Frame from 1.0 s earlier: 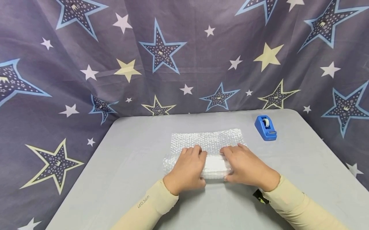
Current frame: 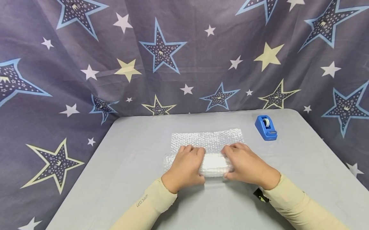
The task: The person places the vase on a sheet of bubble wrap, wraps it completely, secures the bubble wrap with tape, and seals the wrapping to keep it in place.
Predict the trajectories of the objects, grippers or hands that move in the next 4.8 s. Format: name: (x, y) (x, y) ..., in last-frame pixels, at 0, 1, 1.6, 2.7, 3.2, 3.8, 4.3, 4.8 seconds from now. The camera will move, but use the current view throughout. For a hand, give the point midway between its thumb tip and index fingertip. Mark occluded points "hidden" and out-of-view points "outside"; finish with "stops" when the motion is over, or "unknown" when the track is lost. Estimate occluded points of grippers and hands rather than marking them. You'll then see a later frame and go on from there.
left hand: (196, 166) (197, 163) (197, 161) stops
right hand: (218, 165) (217, 160) stops

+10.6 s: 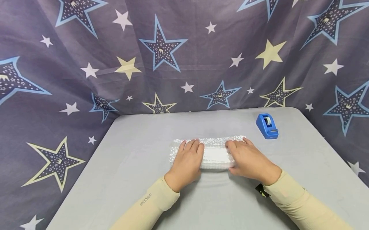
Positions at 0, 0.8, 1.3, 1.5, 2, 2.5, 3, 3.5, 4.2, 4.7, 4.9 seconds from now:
left hand: (193, 155) (193, 150) (191, 153) (191, 152) (192, 150) (192, 151) (193, 152) (192, 152) (192, 151) (192, 148) (192, 147)

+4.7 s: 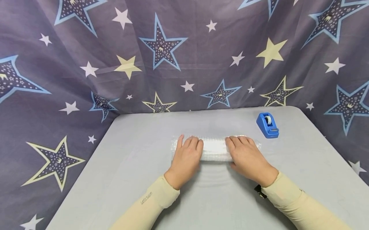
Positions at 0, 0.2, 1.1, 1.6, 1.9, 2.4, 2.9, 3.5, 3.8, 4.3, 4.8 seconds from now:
white vase in bubble wrap: (215, 149) (215, 149) (215, 152) (216, 158) (216, 159) (216, 158) (216, 157) (216, 156) stops
left hand: (193, 148) (193, 147) (191, 149) (191, 157) (193, 158) (193, 158) (194, 156) (193, 153) stops
right hand: (223, 151) (223, 150) (224, 152) (229, 158) (229, 159) (227, 157) (228, 157) (227, 154) (225, 153) stops

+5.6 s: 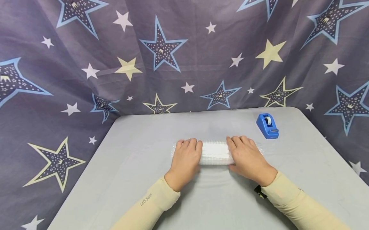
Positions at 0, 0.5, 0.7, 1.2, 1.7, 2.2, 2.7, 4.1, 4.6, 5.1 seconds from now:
white vase in bubble wrap: (215, 153) (215, 152) (215, 152) (215, 152) (215, 156) (215, 162) (215, 160) (214, 156) stops
left hand: (191, 153) (192, 151) (192, 150) (191, 149) (190, 157) (190, 165) (192, 161) (189, 157) stops
right hand: (223, 150) (225, 153) (225, 153) (225, 153) (227, 158) (228, 162) (225, 159) (224, 153) stops

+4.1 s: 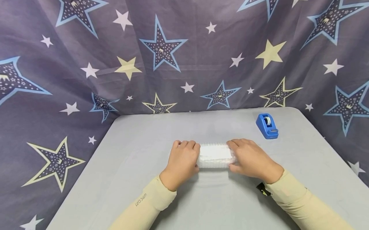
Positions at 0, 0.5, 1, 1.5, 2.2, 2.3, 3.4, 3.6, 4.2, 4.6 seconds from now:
right hand: (223, 153) (222, 152) (222, 155) (222, 155) (222, 154) (222, 154) (226, 160) (226, 162) (223, 158) (223, 157)

